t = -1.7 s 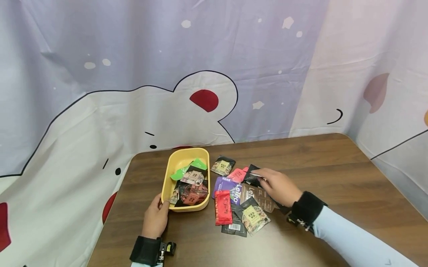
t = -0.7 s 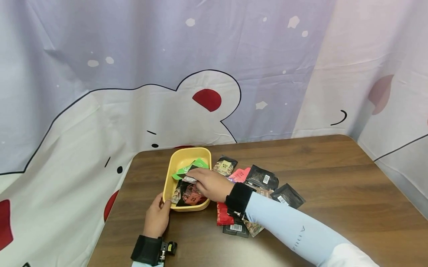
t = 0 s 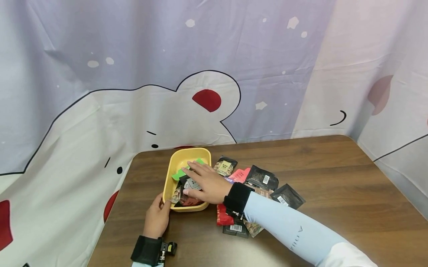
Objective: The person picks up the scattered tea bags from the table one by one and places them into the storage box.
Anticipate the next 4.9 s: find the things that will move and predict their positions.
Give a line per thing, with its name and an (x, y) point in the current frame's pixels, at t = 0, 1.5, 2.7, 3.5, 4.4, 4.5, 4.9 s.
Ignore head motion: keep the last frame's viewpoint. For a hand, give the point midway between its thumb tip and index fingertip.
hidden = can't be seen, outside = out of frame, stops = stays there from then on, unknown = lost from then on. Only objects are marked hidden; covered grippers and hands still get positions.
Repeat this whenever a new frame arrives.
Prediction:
black tea packet with barcode: (288, 197) (281, 199) (284, 200) (250, 177) (184, 178) (183, 178) (191, 186)
right hand: (184, 181) (274, 198) (281, 199) (253, 177) (184, 179) (182, 179) (179, 180)

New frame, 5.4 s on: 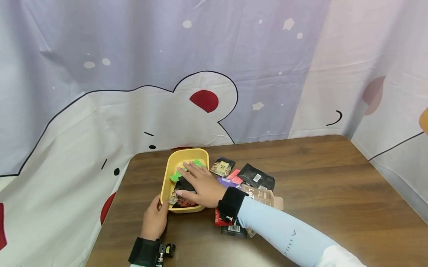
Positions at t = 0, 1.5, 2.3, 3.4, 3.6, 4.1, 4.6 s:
black tea packet with barcode: (255, 177) (247, 174) (251, 173) (190, 174) (186, 177) (186, 178) (192, 183)

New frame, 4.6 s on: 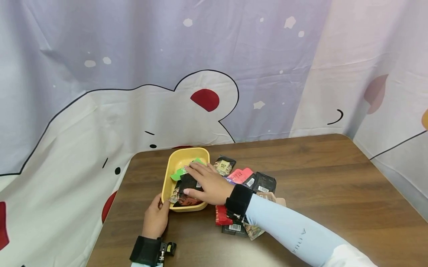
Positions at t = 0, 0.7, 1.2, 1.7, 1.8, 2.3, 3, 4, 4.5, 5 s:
brown Lefeo packet: (266, 197) (266, 197) (266, 197) (261, 203) (261, 203) (261, 201) (243, 183) (179, 175) (179, 177) (184, 171)
right hand: (186, 180) (233, 182) (259, 201) (264, 208) (265, 207) (265, 203) (248, 188) (188, 174) (185, 174) (189, 173)

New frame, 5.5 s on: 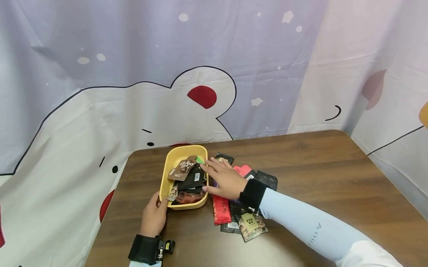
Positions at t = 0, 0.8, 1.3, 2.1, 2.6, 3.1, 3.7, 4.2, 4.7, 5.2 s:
tea packet with yellow label: (251, 224) (249, 225) (250, 226) (242, 209) (215, 184) (192, 170) (186, 165) (190, 175) stops
right hand: (203, 178) (243, 223) (250, 228) (246, 212) (222, 188) (197, 172) (190, 168) (186, 172) (203, 182) (217, 209)

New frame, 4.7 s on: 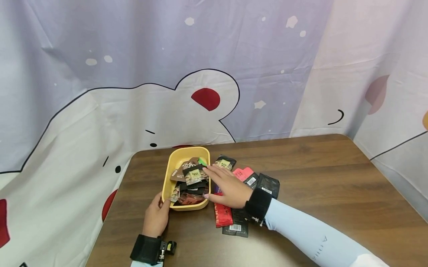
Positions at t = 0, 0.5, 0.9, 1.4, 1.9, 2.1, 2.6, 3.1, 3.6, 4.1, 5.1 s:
red tea packet: (223, 215) (223, 215) (223, 212) (223, 211) (223, 203) (223, 200) (219, 177) (190, 173) (187, 173) (195, 179) (195, 179)
right hand: (205, 183) (218, 211) (222, 221) (223, 218) (222, 210) (223, 204) (218, 179) (190, 174) (188, 175) (191, 175) (229, 223)

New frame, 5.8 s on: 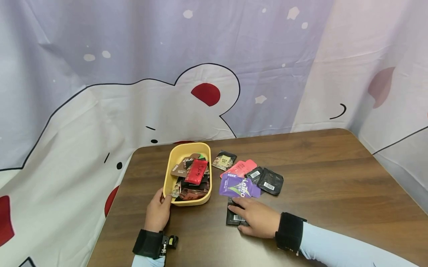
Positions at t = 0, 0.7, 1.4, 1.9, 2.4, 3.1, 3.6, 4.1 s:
black tea packet with barcode: (235, 214) (233, 200) (200, 171) (183, 164) (197, 165) stops
right hand: (235, 219) (234, 203) (199, 171) (184, 167) (182, 166) (203, 170) (237, 180) (264, 186)

